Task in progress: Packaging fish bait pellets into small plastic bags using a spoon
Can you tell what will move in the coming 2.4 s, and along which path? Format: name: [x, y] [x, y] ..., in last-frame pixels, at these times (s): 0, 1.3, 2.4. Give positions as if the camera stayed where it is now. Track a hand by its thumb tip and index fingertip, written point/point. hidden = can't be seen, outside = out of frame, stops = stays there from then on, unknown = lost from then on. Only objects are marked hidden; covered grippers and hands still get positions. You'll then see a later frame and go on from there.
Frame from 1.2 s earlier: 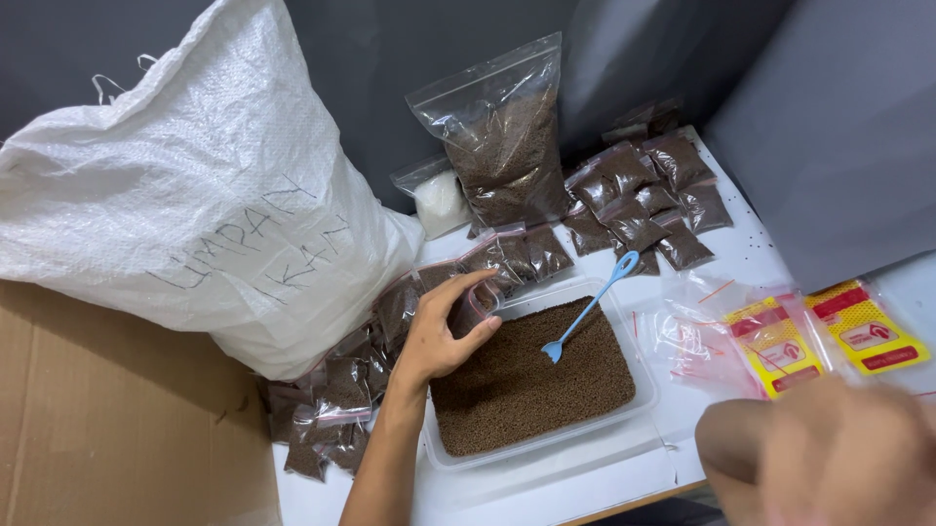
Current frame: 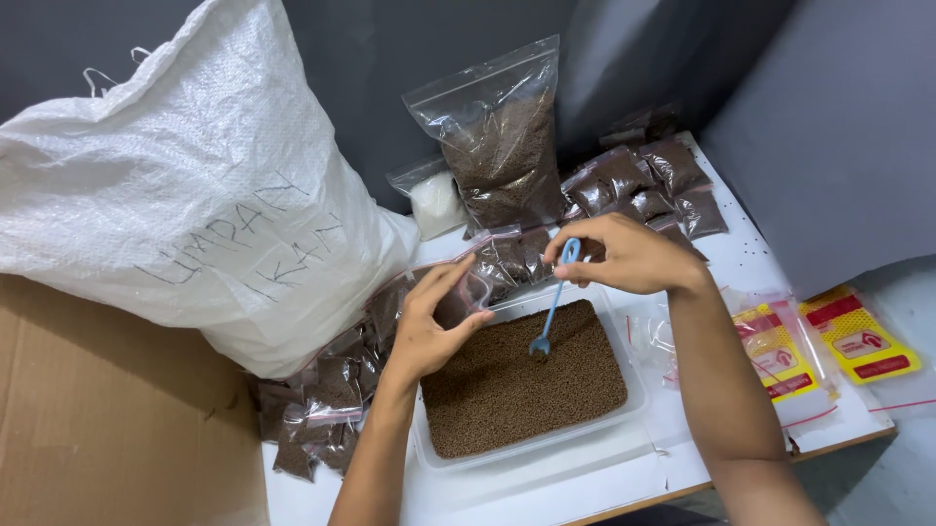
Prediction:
blue plastic spoon: [554, 302] [570, 252] [548, 309]
left hand: [492, 318]/[476, 254] [496, 335]/[493, 273] [499, 327]/[491, 273]
right hand: [554, 268]/[547, 259] [597, 200]/[590, 187] [544, 260]/[538, 266]

